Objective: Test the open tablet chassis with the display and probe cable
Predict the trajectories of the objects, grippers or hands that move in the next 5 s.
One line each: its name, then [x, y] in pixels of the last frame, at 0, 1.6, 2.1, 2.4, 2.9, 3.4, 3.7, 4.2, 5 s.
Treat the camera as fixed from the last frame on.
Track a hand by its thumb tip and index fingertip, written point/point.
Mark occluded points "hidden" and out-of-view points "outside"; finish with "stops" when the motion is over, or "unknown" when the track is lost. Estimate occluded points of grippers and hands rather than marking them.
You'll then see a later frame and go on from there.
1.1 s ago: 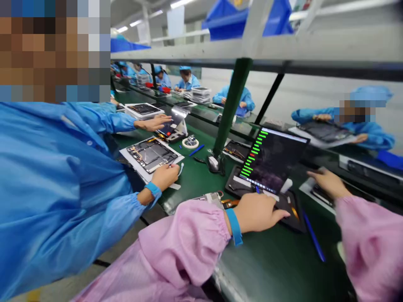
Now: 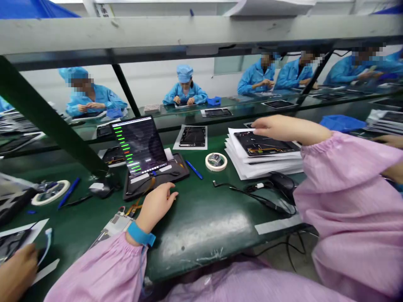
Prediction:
open tablet chassis on white sheet: [264, 143] [274, 141] [277, 143] [241, 177] [202, 212] [194, 219] stops
orange flex ribbon cable: [133, 207] [133, 207] [133, 207] [133, 207] [152, 213] [171, 218] [171, 212] [173, 217] [174, 220]
left hand: [174, 193]/[174, 188] [252, 145]/[253, 143] [242, 141]/[241, 140] [178, 183]/[181, 191] [156, 188]/[156, 190] [164, 208]/[169, 208] [164, 204]/[166, 207] [164, 215]/[169, 216] [167, 220]/[170, 220]
right hand: [253, 131]/[251, 129] [259, 167]/[254, 165] unknown

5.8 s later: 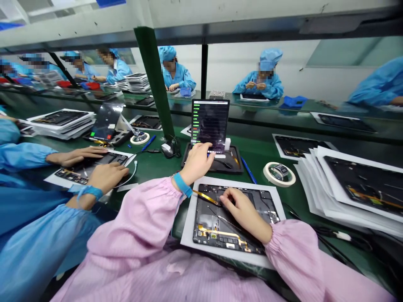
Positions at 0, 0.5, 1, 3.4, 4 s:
black probe cable: [312, 231] [312, 231] [314, 233] hidden [305, 237]
orange flex ribbon cable: [208, 198] [217, 202] hidden hidden hidden
left hand: [215, 154]/[214, 146] [232, 166]/[226, 165] [244, 190]/[238, 190] [255, 199]/[244, 196] [255, 202]/[246, 198]
right hand: [222, 197]/[225, 202] [220, 199]/[223, 203] [301, 219]/[303, 219] unknown

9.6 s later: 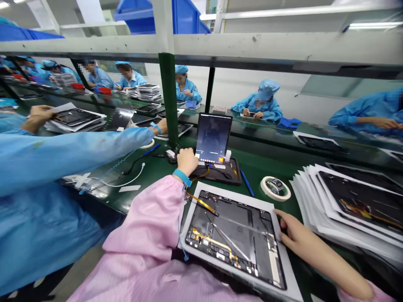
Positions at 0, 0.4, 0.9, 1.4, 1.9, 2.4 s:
black probe cable: [293, 239] [294, 252] [297, 247] [310, 218] [318, 243] [299, 272]
left hand: [197, 157]/[194, 154] [207, 162]/[204, 149] [213, 165]/[213, 151] [220, 161]/[219, 148] [216, 157]/[215, 145] [240, 185]/[239, 178]
right hand: [282, 230]/[273, 211] [286, 240]/[275, 212] [293, 235]/[287, 213] [307, 217]/[305, 200] [310, 227]/[311, 218] [287, 243]/[284, 241]

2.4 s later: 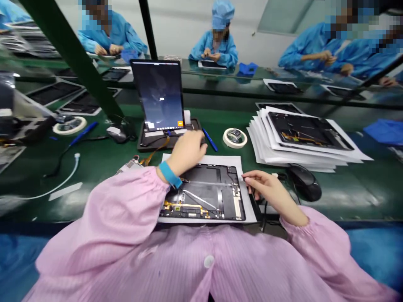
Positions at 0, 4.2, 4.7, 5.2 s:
left hand: [202, 142]/[201, 135] [222, 159]/[208, 161] stops

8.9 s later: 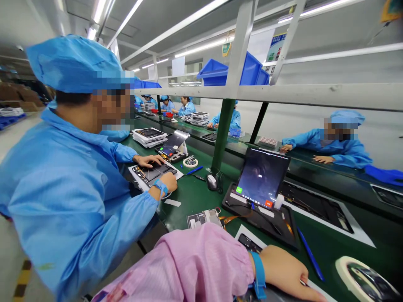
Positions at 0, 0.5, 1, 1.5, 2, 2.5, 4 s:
left hand: outside/[299, 289] outside/[298, 286] outside/[297, 293] outside/[290, 294] outside/[289, 293] outside/[290, 293] outside/[295, 292]

